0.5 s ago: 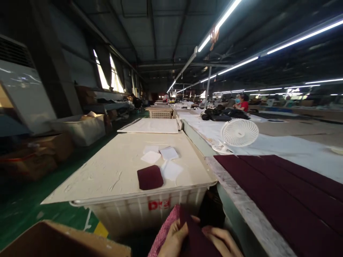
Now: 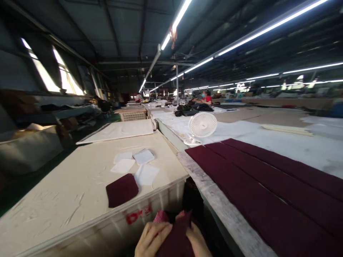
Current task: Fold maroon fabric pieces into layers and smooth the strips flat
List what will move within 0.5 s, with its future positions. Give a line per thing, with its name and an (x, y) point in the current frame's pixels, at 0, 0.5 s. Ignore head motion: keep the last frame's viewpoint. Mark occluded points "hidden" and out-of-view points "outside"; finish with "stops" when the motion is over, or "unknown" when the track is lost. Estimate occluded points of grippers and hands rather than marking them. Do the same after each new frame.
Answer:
maroon fabric piece: (177, 239) (188, 238)

